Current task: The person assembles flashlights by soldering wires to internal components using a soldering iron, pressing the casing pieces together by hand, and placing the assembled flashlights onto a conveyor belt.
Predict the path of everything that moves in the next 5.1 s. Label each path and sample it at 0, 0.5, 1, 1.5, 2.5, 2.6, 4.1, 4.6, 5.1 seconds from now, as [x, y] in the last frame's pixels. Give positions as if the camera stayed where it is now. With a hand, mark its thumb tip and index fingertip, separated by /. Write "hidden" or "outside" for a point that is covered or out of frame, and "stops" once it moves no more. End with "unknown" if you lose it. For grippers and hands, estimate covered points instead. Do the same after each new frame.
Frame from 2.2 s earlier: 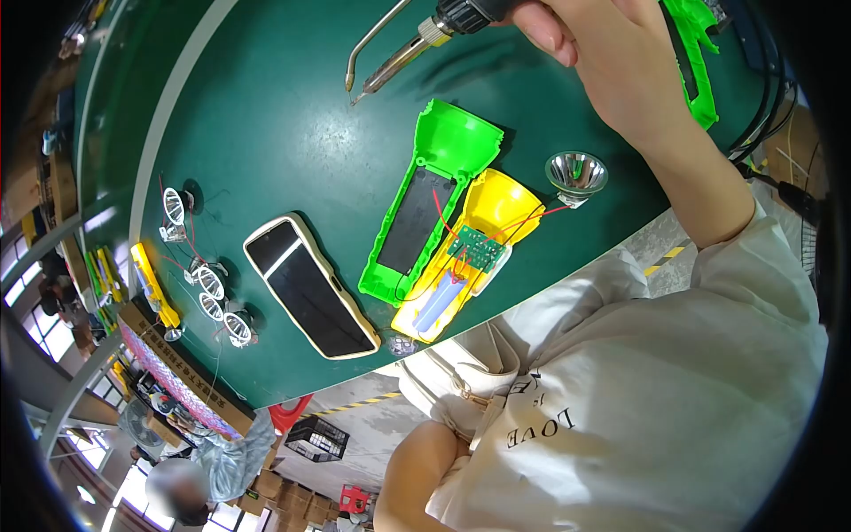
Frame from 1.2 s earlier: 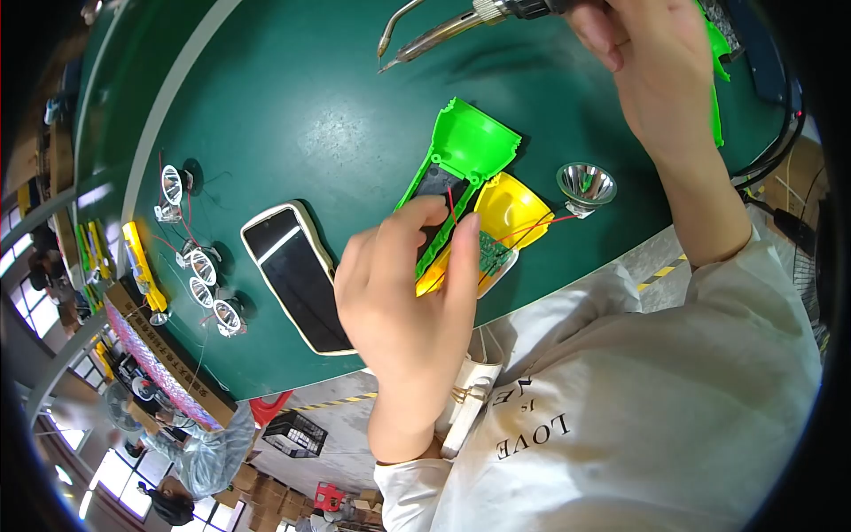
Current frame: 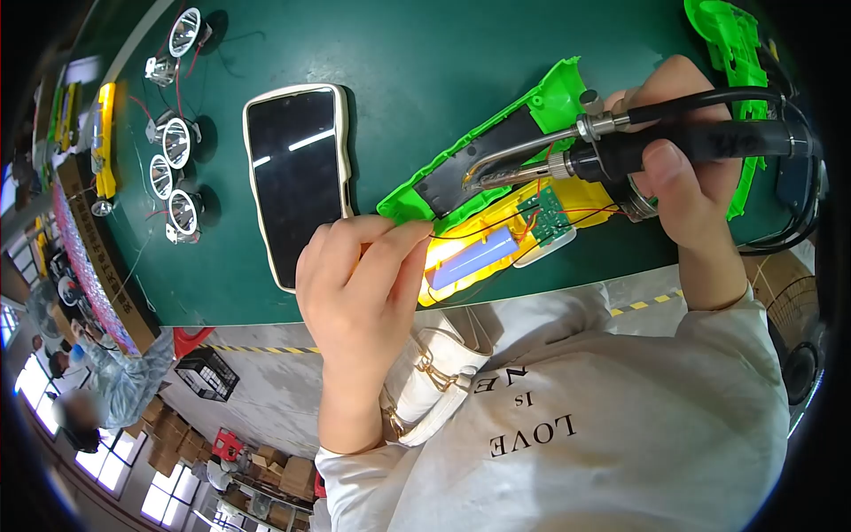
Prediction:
soldering iron with solder feed tube: [618, 154] [678, 102] [732, 78] [717, 98] [695, 134] stops
left hand: [418, 241]/[414, 228] [455, 243]/[460, 222] [536, 178]/[538, 159] [530, 175]/[534, 162] [517, 169]/[510, 170] [517, 170]/[510, 171] unknown
right hand: [658, 152]/[640, 130] [744, 90]/[705, 61] unknown

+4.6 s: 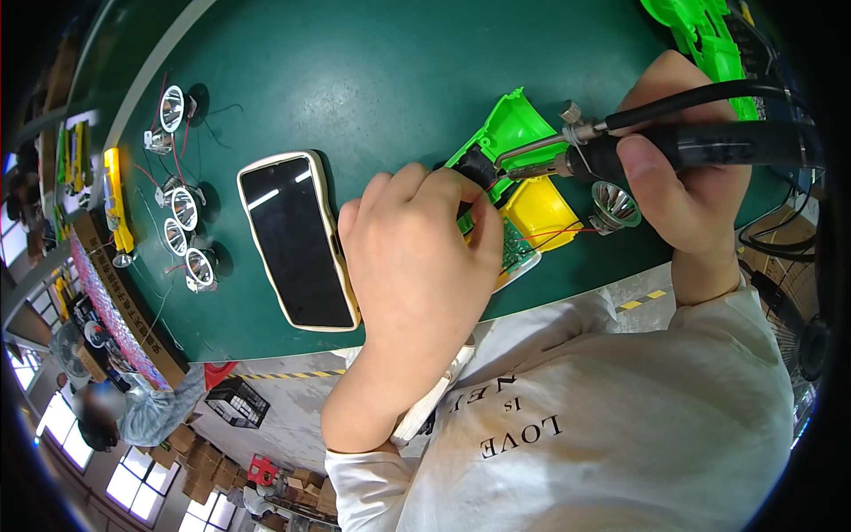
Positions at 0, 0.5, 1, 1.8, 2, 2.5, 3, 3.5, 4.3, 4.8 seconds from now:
soldering iron with solder feed tube: [628, 154] [629, 156] [636, 143] [637, 131] [657, 119] [681, 61] [688, 54] [717, 60] [710, 26] [681, 21]
green flashlight casing half: [475, 166] [475, 166] [475, 166] [475, 166] [475, 166] [498, 207] [522, 265] [509, 257] outside outside
yellow flashlight casing half with circuit board and reflector: [519, 237] [519, 237] [519, 237] [519, 237] [519, 237] [519, 237] [513, 224] [518, 278] outside outside
yellow flashlight casing half with circuit board and reflector: [117, 201] [117, 201] [117, 201] [117, 201] [117, 201] [117, 201] [117, 201] [117, 201] [117, 201] [112, 158]
left hand: [472, 206]/[465, 208] [471, 204]/[464, 205] [472, 202]/[465, 204] [466, 203]/[460, 201] [452, 210]/[446, 196] [441, 239]/[445, 211] [504, 290]/[491, 239] [502, 290]/[462, 233] outside [93, 158]/[69, 163]
right hand: [626, 150]/[630, 117] [626, 157]/[632, 119] [668, 144]/[657, 98] [691, 125]/[672, 88] [710, 117]/[687, 90] [725, 53]/[708, 50] [734, 49]/[724, 58] [739, 42]/[739, 30] [731, 35]/[716, 20] [717, 28]/[694, 12]

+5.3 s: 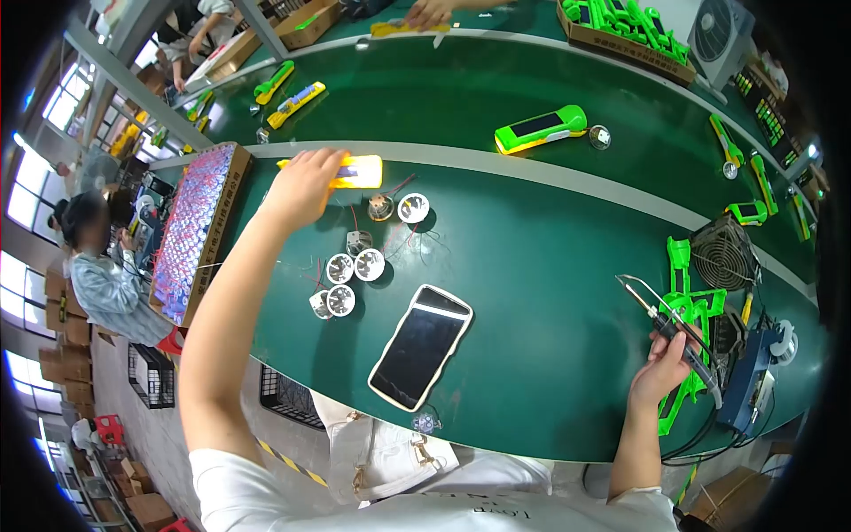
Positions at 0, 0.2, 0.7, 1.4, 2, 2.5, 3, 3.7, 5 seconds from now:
soldering iron with solder feed tube: [669, 329] [678, 330] [687, 332] [679, 324] [679, 328] [742, 347] [749, 355] [735, 345] [711, 334]
yellow flashlight casing half with circuit board and reflector: [339, 172] [416, 232] [515, 364] [497, 388] [454, 394] hidden hidden [518, 414] [518, 414]
green flashlight casing half: hidden hidden hidden hidden hidden [685, 361] [691, 352] [492, 359] [537, 375]
left hand: [327, 186]/[342, 154] [399, 239]/[435, 226] [492, 393]/[518, 401] [461, 419]/[478, 378] [545, 419]/[564, 379] [596, 359]/[606, 344] [666, 364]/[680, 359] [484, 331]/[490, 328] [583, 408]/[591, 391]
right hand: [683, 333]/[678, 323] [692, 334]/[687, 326] [701, 331]/[691, 328] [698, 332]/[688, 326] [694, 331]/[684, 325] [747, 372]/[743, 357] [755, 377]/[747, 364] [743, 370]/[727, 360] [720, 349]/[706, 336]

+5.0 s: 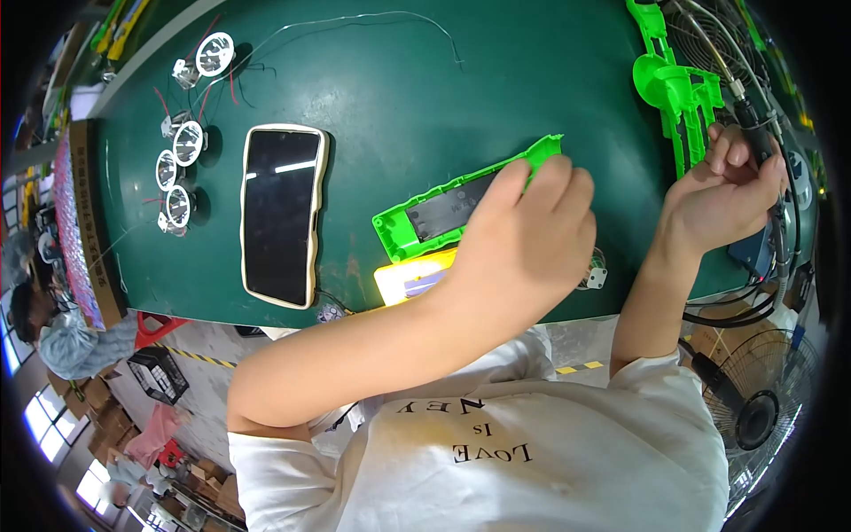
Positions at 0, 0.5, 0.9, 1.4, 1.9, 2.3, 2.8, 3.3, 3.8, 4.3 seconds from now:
soldering iron with solder feed tube: [755, 130] [757, 132] [683, 110] [626, 152] [592, 170] [556, 186] [549, 190] [537, 194] stops
left hand: [560, 248]/[568, 219] [519, 332]/[539, 316] [413, 288]/[422, 257] [396, 268]/[375, 265] [398, 264]/[393, 261] [393, 250]/[393, 238] [386, 252]/[389, 239] [384, 242]/[378, 240] stops
right hand: [774, 163]/[747, 133] [779, 172]/[749, 139] [737, 139]/[697, 96] [679, 140]/[633, 110] [633, 158]/[609, 135] [569, 175]/[564, 159] [557, 180]/[551, 165] [547, 185]/[542, 170] stops

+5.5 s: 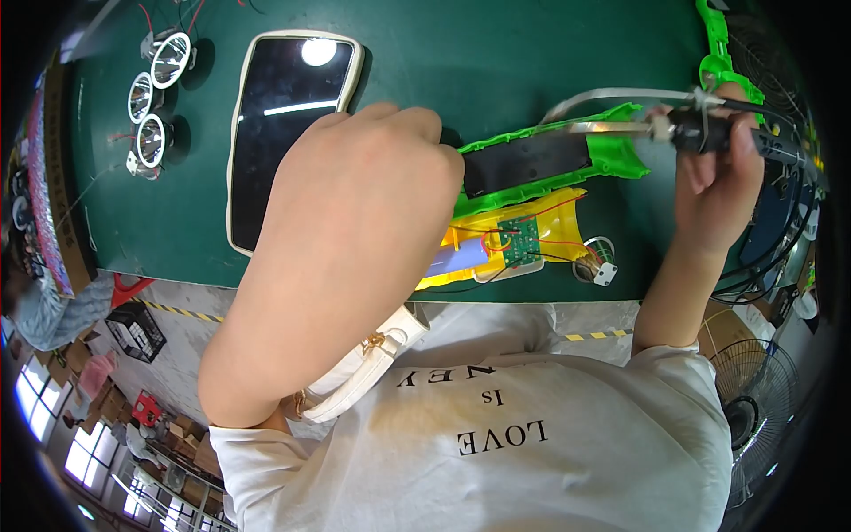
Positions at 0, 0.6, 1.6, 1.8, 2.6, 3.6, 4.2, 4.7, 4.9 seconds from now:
soldering iron with solder feed tube: [698, 132] [659, 99] [677, 195] stops
green flashlight casing half: [536, 161] [500, 156] [519, 139] stops
left hand: [423, 190]/[418, 183] [505, 235]/[517, 210] [507, 190]/[505, 182] [506, 187]/[501, 181] [506, 184]/[499, 178] [504, 185]/[497, 179] [512, 193]/[491, 190] unknown
right hand: [735, 124]/[704, 109] [700, 102]/[664, 92] [700, 201]/[703, 161] [682, 207]/[687, 171] [690, 195]/[692, 161] [682, 197]/[685, 167] [686, 197]/[688, 168] [689, 203]/[691, 170] [691, 202]/[692, 166]

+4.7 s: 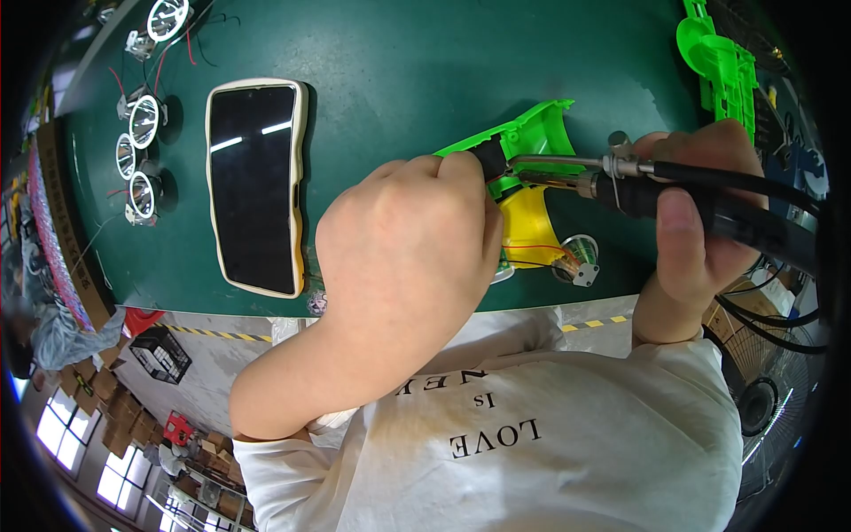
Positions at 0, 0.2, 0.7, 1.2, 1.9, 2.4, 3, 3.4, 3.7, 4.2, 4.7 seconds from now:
soldering iron with solder feed tube: [644, 196] [644, 195] [709, 154] [711, 151] [695, 165] [660, 196] [767, 101] [760, 94] [760, 95] [758, 107] [663, 182]
right hand: [662, 206]/[665, 164] [664, 206]/[666, 159] [761, 149]/[736, 116] [761, 149]/[738, 118] [743, 163]/[728, 129] [645, 205]/[657, 170] [794, 121]/[792, 115] [784, 112]/[787, 107] [785, 114]/[787, 108] [792, 124]/[784, 111] [685, 183]/[681, 145]

